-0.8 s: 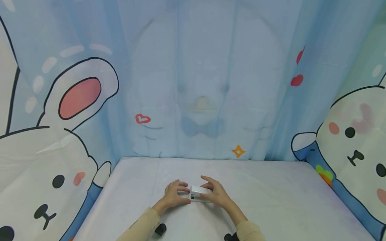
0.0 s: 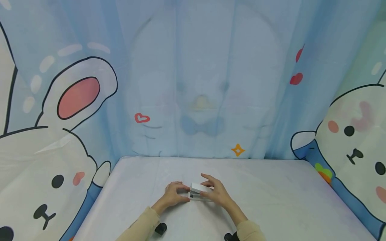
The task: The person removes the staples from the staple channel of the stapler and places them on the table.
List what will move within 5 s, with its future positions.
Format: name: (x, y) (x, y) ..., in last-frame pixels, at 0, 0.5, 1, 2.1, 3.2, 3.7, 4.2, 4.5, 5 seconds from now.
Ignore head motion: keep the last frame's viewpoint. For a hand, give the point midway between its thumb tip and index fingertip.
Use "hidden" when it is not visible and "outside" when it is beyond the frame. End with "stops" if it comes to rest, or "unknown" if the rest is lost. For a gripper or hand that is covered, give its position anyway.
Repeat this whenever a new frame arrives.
white stapler: (201, 193) (204, 195) (207, 194) (213, 194) (208, 194) (205, 194) stops
right hand: (211, 181) (220, 177) (229, 177) (242, 188) (221, 186) (217, 186) stops

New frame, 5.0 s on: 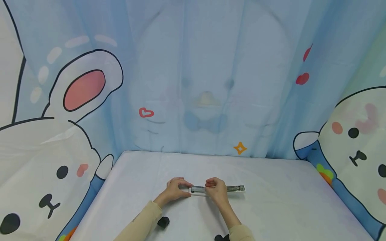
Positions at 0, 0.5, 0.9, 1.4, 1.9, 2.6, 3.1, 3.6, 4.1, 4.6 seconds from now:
white stapler: (204, 190) (205, 191) (205, 191) (205, 191) (205, 191) (225, 189) (215, 190) (215, 190) (215, 190) (226, 189)
silver staple strip: hidden hidden hidden hidden (204, 188) (197, 190) (196, 204) stops
right hand: (217, 183) (217, 184) (217, 184) (216, 185) (216, 183) (213, 189) (209, 198) (208, 200) (208, 201) (213, 183)

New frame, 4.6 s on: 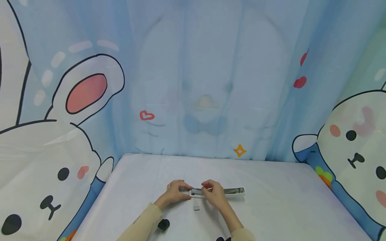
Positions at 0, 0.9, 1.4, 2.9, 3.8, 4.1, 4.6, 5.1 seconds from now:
white stapler: (226, 191) (225, 191) (225, 191) (223, 191) (223, 191) (218, 191) stops
silver staple strip: hidden hidden hidden (199, 190) (201, 196) (201, 200) (201, 204) (202, 205)
right hand: (213, 185) (213, 187) (213, 186) (212, 187) (216, 194) (216, 198) (215, 201) (216, 203)

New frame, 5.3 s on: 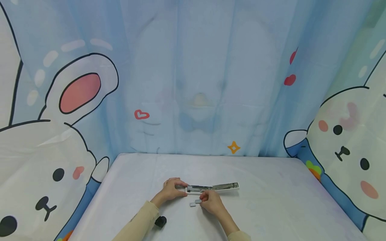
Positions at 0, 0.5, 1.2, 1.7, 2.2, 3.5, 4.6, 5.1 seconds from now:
white stapler: (212, 188) (220, 186) (219, 187) (216, 187) (216, 188) (214, 188) stops
silver staple strip: hidden hidden (190, 189) (190, 189) (191, 189) (191, 188) (204, 192) (206, 200)
right hand: (212, 199) (210, 188) (207, 184) (203, 184) (203, 184) (204, 184) (216, 190) (218, 196)

